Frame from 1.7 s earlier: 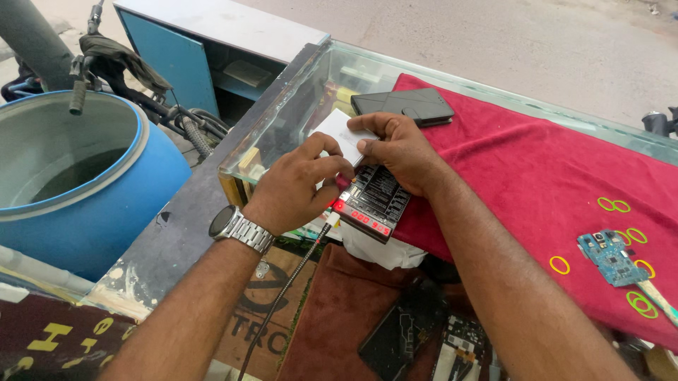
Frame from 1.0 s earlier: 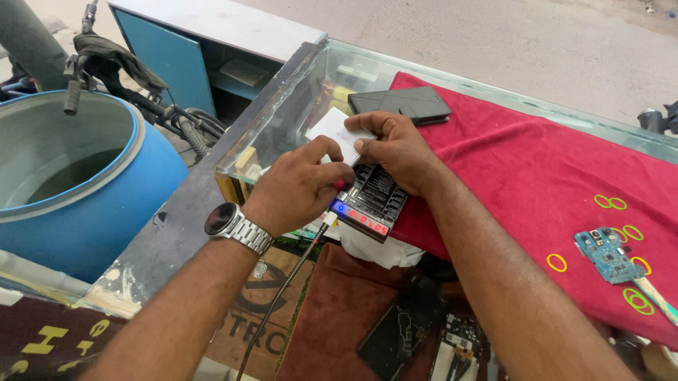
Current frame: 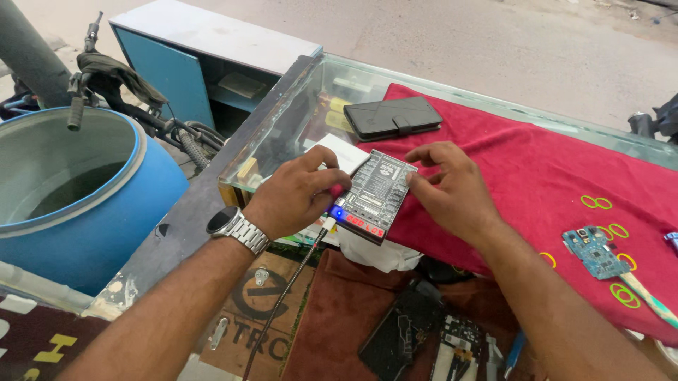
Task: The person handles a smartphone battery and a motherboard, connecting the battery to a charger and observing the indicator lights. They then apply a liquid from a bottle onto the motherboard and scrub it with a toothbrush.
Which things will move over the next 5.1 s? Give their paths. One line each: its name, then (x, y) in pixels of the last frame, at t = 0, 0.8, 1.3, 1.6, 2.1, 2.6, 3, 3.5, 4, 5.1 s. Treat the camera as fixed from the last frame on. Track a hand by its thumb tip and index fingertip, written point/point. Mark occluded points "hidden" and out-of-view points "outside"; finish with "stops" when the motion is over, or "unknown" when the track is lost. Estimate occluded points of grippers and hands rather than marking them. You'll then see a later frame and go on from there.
blue phone motherboard: (594, 252) (594, 252) (594, 252) (594, 252) (594, 252) (594, 252) (598, 243) (454, 380) outside outside
left hand: (335, 194)/(347, 181) (313, 173)/(327, 161) (356, 215)/(360, 203) (441, 363)/(444, 345) (425, 360)/(416, 328) (611, 281)/(602, 253) (607, 259)/(587, 249) (427, 346)/(459, 352) (444, 363)/(471, 375) outside
right hand: (411, 176)/(411, 159) (451, 364)/(455, 353) outside outside outside outside/(527, 380) outside/(523, 380) outside outside outside

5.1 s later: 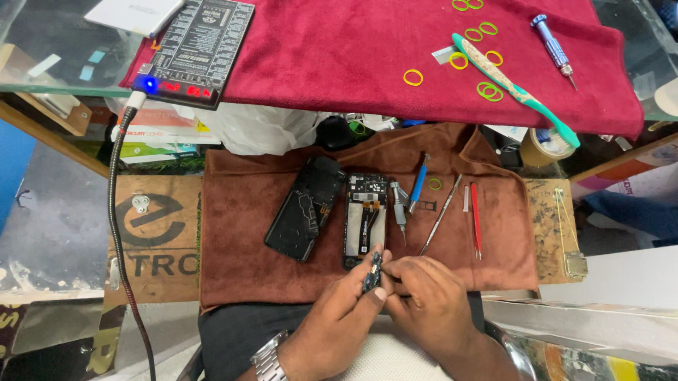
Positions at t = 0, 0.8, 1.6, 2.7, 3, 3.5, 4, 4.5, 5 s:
blue phone motherboard: (373, 273) (366, 271) (344, 287) (346, 281) (349, 283) (371, 279) (378, 281) (384, 279) (386, 285)
left hand: (381, 288)/(392, 265) (365, 274)/(378, 249) (345, 288)/(355, 268) (351, 288)/(361, 271) (352, 290)/(361, 271) (371, 297)/(383, 270) (377, 287)/(390, 284) (379, 285)/(388, 292) (377, 282)/(391, 297)
right hand: (382, 280)/(391, 269) (401, 256)/(398, 255) (382, 213)/(379, 209) (330, 209)/(327, 207) (359, 207)/(350, 207) (382, 290)/(385, 279) (377, 294)/(385, 279) (379, 301)/(386, 284) (386, 281)/(391, 275)

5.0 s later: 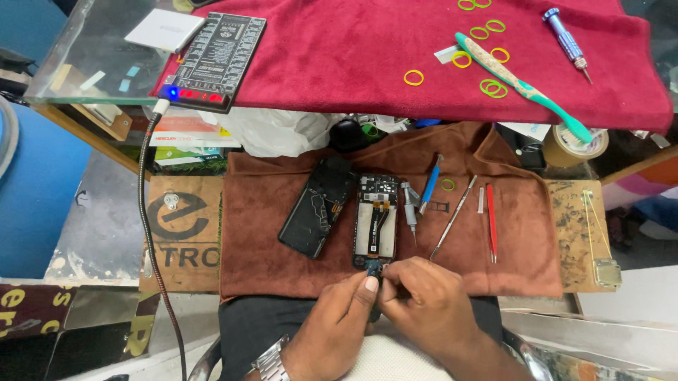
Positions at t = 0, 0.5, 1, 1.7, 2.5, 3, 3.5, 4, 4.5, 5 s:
blue phone motherboard: (374, 278) (373, 288) (380, 290) (364, 278) (370, 279) (371, 280) (358, 277) (362, 279) (367, 279) (365, 289)
left hand: (372, 278)/(388, 295) (370, 279)/(386, 298) (372, 289)/(387, 305) (367, 283)/(382, 280) (373, 290)/(380, 298) (371, 288)/(375, 301) (359, 273)/(370, 293) (362, 289)/(371, 283) (370, 288)/(373, 279) (373, 301)/(379, 263)
right hand: (385, 280)/(389, 274) (399, 255)/(400, 257) (371, 218)/(360, 213) (388, 273)/(394, 265) (380, 282)/(389, 277) (381, 282)/(392, 282) (393, 255)/(393, 256) (348, 210)/(341, 207) (402, 269)/(403, 256) (380, 285)/(382, 271)

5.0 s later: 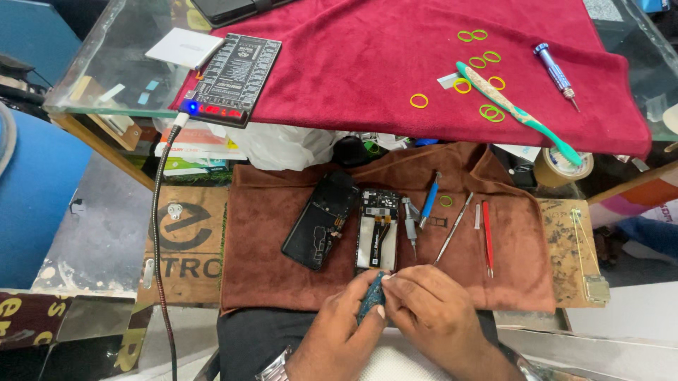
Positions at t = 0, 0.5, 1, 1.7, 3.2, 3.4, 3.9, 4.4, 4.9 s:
blue phone motherboard: (372, 296) (358, 289) (366, 296) (352, 282) (450, 251) (448, 261) (438, 260) (434, 246) (442, 252)
plastic squeeze bottle with yellow needle nozzle: (672, 119) (672, 119) (672, 119) (672, 119) (590, 197) (596, 200) (615, 200) (617, 227) (567, 220)
left hand: (379, 309)/(386, 272) (363, 296)/(368, 269) (361, 302)/(373, 272) (354, 292)/(351, 261) (446, 309)/(421, 214) (443, 319)/(424, 218) (431, 316)/(419, 219) (431, 297)/(413, 206) (440, 307)/(418, 211)
right hand: (386, 293)/(389, 280) (373, 288)/(372, 279) (352, 225)/(347, 226) (647, 176)/outside (586, 228)/(600, 166) (600, 229)/(610, 176) (605, 230)/(606, 190) (606, 258)/(612, 217) (560, 251)/(557, 212)

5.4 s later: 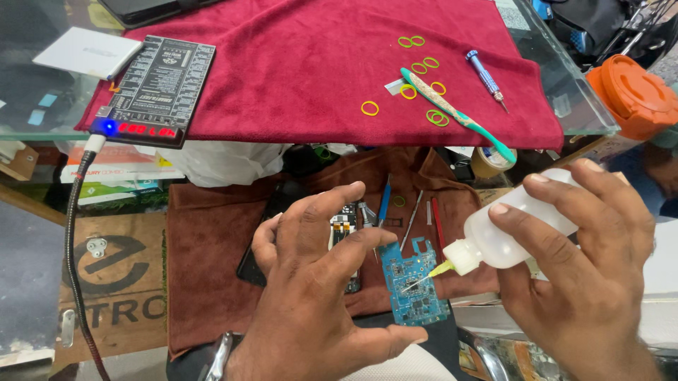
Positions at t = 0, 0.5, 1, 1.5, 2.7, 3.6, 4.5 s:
blue phone motherboard: (413, 284) (419, 302) (418, 296) (413, 288) (409, 286) (417, 293) (373, 252)
plastic squeeze bottle with yellow needle nozzle: (516, 224) (519, 210) (522, 215) (522, 224) (558, 202) (537, 203) (483, 216)
left hand: (415, 344)/(388, 246) (416, 367)/(395, 262) (415, 362)/(394, 258) (413, 353)/(391, 253) (409, 348)/(388, 252) (416, 358)/(395, 258) (377, 310)/(352, 219)
right hand: (500, 237)/(499, 210) (507, 224)/(505, 196) (506, 230)/(507, 203) (509, 243)/(507, 215) (552, 218)/(549, 194) (522, 218)/(522, 193) (468, 229)/(487, 201)

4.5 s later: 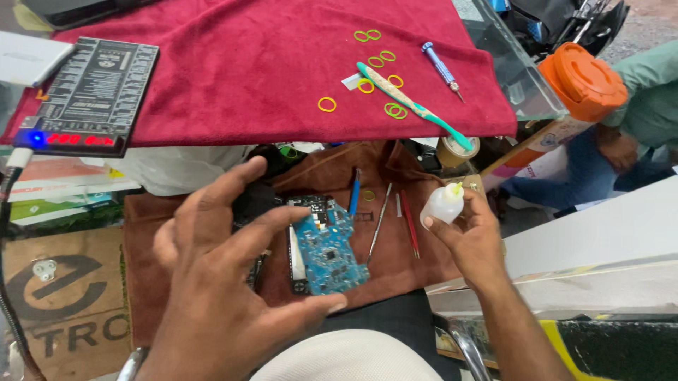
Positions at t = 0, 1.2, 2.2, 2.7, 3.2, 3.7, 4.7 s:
blue phone motherboard: (329, 252) (237, 218) (276, 238) (289, 239) (306, 242) (327, 240) (321, 226)
green and white toothbrush: (413, 106) (413, 106) (479, 55) (471, 205) (405, 200) (387, 215) (402, 210)
plastic squeeze bottle with yellow needle nozzle: (443, 206) (541, 80) (513, 66) stops
left hand: (338, 310)/(305, 221) (251, 273)/(201, 189) (292, 299)/(244, 206) (302, 297)/(262, 207) (316, 296)/(286, 211) (338, 286)/(304, 210) (340, 255)/(284, 197)
right hand: (433, 220)/(449, 192) (530, 95)/(558, 76) (517, 106)/(514, 121) (490, 186)/(487, 196) (394, 231)/(383, 225) (413, 215)/(393, 199) (409, 196)/(411, 213)

